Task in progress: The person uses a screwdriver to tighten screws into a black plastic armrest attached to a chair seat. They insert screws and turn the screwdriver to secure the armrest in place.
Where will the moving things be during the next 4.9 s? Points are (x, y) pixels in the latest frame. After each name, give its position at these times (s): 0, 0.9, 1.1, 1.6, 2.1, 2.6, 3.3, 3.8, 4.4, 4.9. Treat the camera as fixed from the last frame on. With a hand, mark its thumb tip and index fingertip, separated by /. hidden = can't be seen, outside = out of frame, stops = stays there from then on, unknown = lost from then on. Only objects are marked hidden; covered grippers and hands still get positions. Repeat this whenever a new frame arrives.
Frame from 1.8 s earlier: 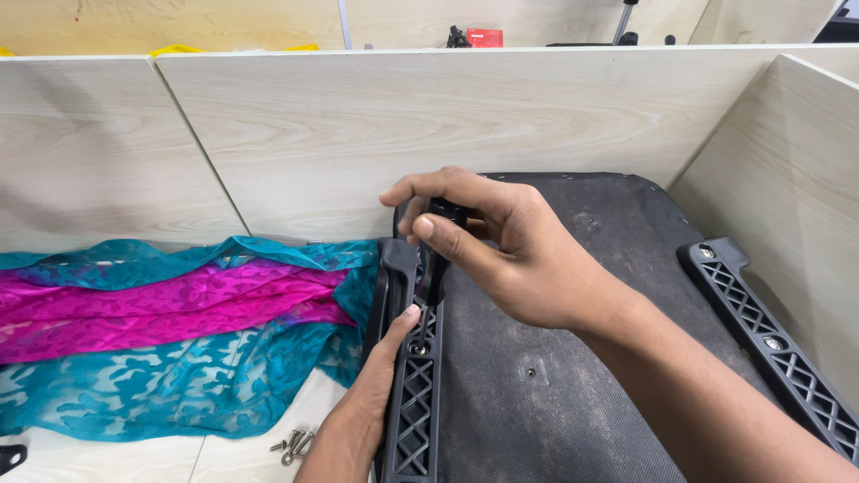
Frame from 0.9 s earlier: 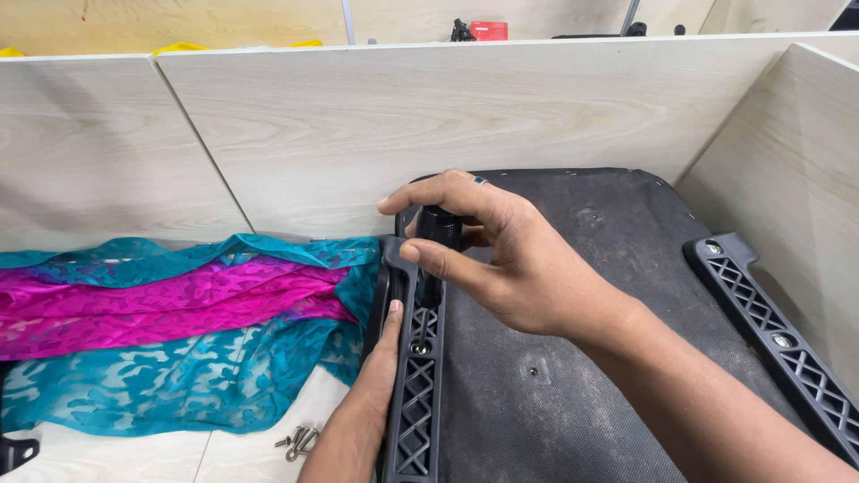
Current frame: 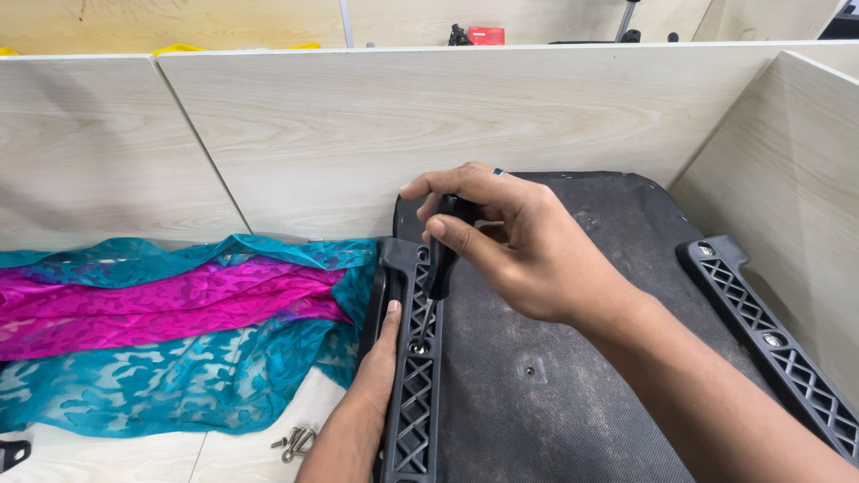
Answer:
black-handled screwdriver: (440, 266) (431, 276) (426, 280) (419, 277) (421, 273) (449, 270) (438, 275) (458, 288) (499, 265) (521, 284)
left hand: (402, 302)/(431, 328) (398, 302)/(430, 327) (397, 300)/(430, 325) (397, 302)/(432, 326) (392, 301)/(428, 325) (393, 301)/(427, 323) (403, 294)/(438, 320) (427, 317)/(450, 339) (392, 313)/(426, 349) (338, 396)/(339, 398)
right hand: (430, 231)/(409, 199) (437, 280)/(385, 217) (411, 291)/(386, 230) (419, 277)/(375, 220) (413, 267)/(383, 217) (447, 255)/(421, 209) (429, 284)/(444, 245) (448, 292)/(427, 257) (499, 206)/(514, 184) (496, 222)/(497, 232)

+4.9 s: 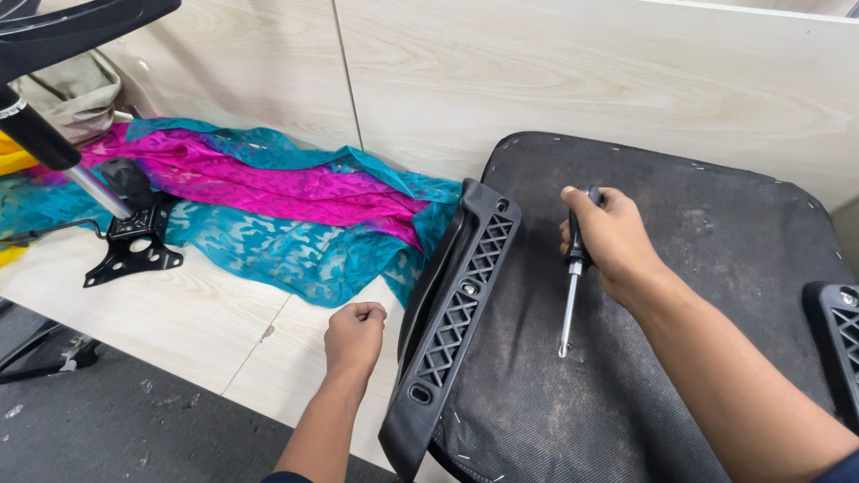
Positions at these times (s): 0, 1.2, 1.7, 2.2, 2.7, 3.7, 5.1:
black-handled screwdriver: (576, 260) (523, 307) (521, 309) (533, 313) (528, 336) (563, 336) (556, 311)
silver screw: hidden hidden hidden (346, 342) hidden hidden (520, 240)
left hand: (379, 311)/(381, 314) (351, 358)/(342, 342) (346, 351)/(344, 346) (360, 341)/(358, 340) (401, 302)/(404, 307) (460, 225)/(476, 255) (492, 225)/(495, 248)
right hand: (567, 189)/(568, 201) (511, 233)/(517, 232) (508, 235)/(514, 233) (526, 234)/(528, 237) (440, 293)/(434, 265) (516, 255)/(529, 222) (528, 222)/(524, 227)

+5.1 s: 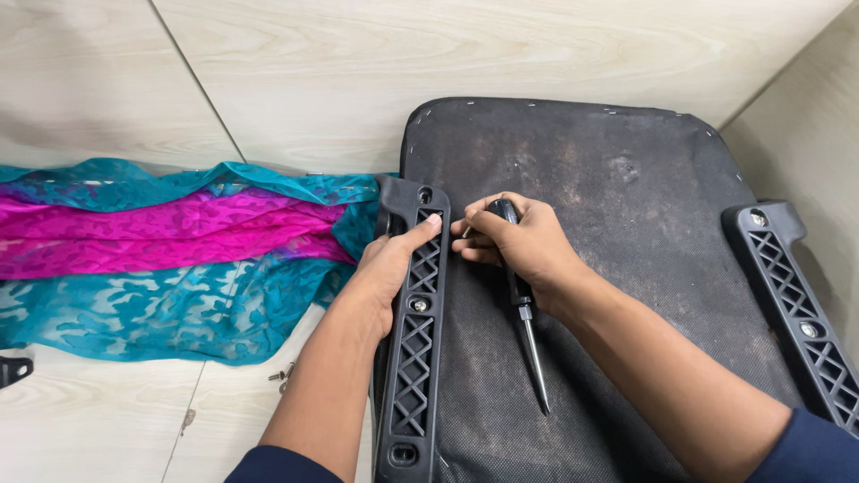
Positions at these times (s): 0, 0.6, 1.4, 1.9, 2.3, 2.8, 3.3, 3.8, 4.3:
black-handled screwdriver: (521, 298) (527, 292) (525, 286) (525, 261) (522, 238) (515, 225) (511, 231) (525, 242) (522, 230)
silver screw: (467, 231) (461, 229) (458, 218) (453, 190) (436, 192) hidden hidden hidden (428, 191)
right hand: (473, 210)/(468, 214) (472, 211)/(475, 209) (472, 210)/(474, 196) (464, 176)/(471, 183) (440, 178)/(449, 177) (423, 195)/(434, 189) (419, 199)/(437, 197) (414, 191)/(446, 180) (435, 179)/(462, 149)

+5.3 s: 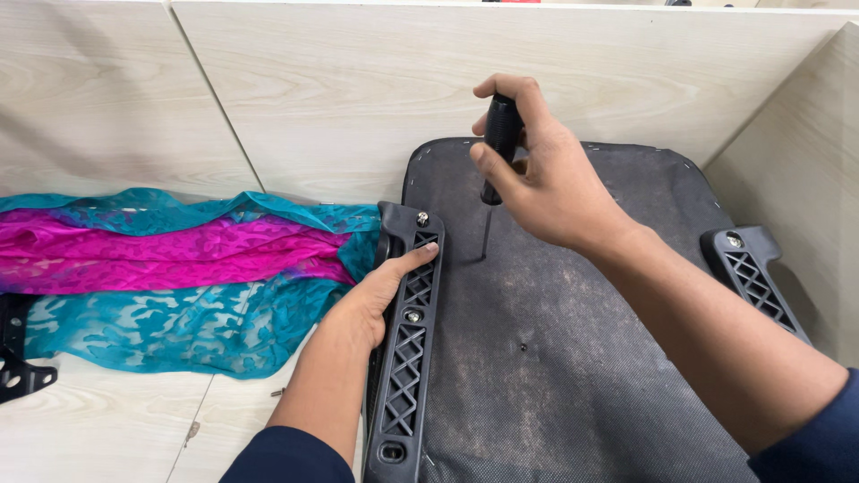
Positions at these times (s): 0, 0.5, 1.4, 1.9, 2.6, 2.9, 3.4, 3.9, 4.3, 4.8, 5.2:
black-handled screwdriver: (495, 172) (496, 162) (463, 134) (447, 132) (404, 140) (421, 134) (441, 138) (439, 144) stops
left hand: (435, 249)/(442, 271) (436, 250)/(438, 272) (435, 251)/(438, 277) (434, 252)/(441, 273) (421, 254)/(426, 275) (424, 247)/(429, 270) (436, 252)/(437, 276) (440, 249)/(443, 276) (437, 251)/(447, 271) (438, 237)/(438, 270) (437, 228)/(440, 254)
right hand: (475, 152)/(479, 93) (487, 146)/(485, 70) (463, 119)/(476, 46) (441, 103)/(444, 59) (406, 108)/(382, 56) (409, 104)/(411, 57) (427, 117)/(423, 64) (419, 120)/(411, 76) (422, 120)/(409, 73) (435, 112)/(399, 62) (434, 114)/(399, 55)

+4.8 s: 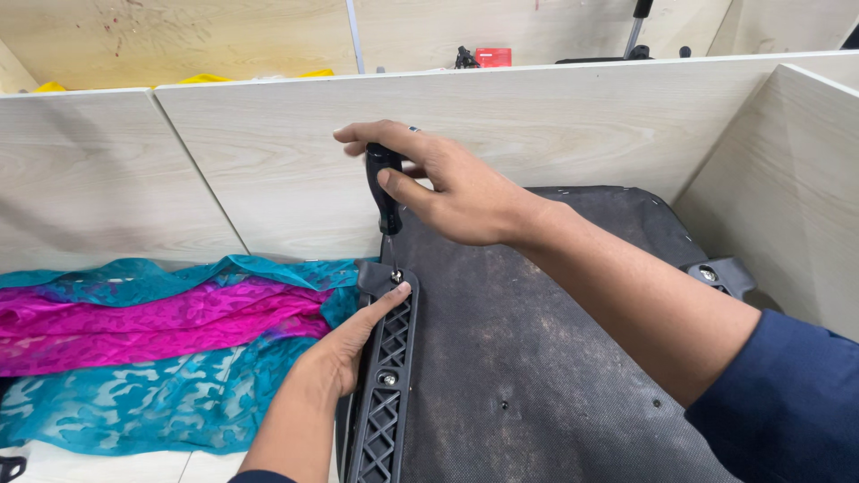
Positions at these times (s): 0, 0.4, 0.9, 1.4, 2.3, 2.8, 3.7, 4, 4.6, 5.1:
left hand: (407, 288)/(413, 319) (407, 278)/(414, 303) stops
right hand: (379, 177)/(343, 135) (380, 177)/(343, 128) (362, 177)/(335, 139) (366, 159)/(326, 119) (360, 179)/(341, 140) (385, 169)/(347, 116) (368, 166)/(334, 114) (382, 168)/(347, 118) (362, 181)/(344, 141) (364, 171)/(342, 127)

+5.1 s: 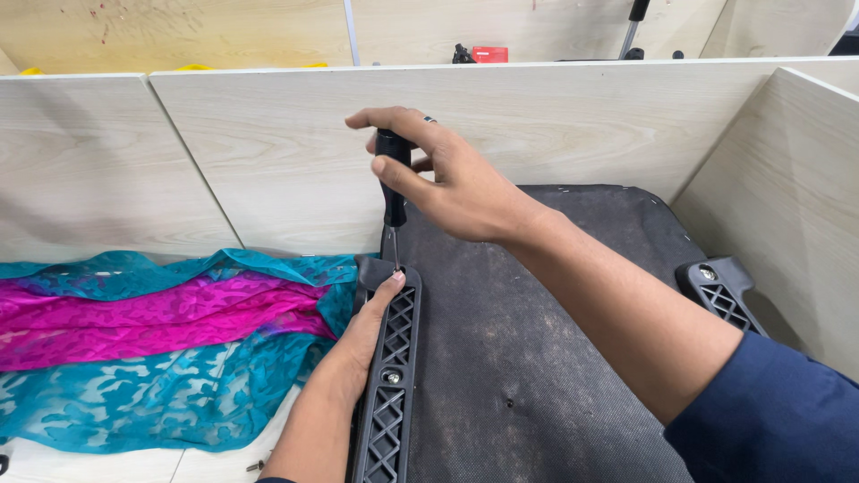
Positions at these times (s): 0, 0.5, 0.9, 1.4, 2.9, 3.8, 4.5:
left hand: (400, 275)/(419, 295) (402, 278)/(418, 299) (403, 278)/(419, 300) (403, 278)/(418, 302) (405, 281)/(420, 304) (403, 281)/(415, 306) (403, 282)/(410, 310)
right hand: (376, 165)/(354, 120) (391, 160)/(347, 107) (389, 164)/(350, 105) (379, 176)/(348, 128) (388, 153)/(359, 101) (394, 185)/(370, 140) (370, 176)/(377, 155)

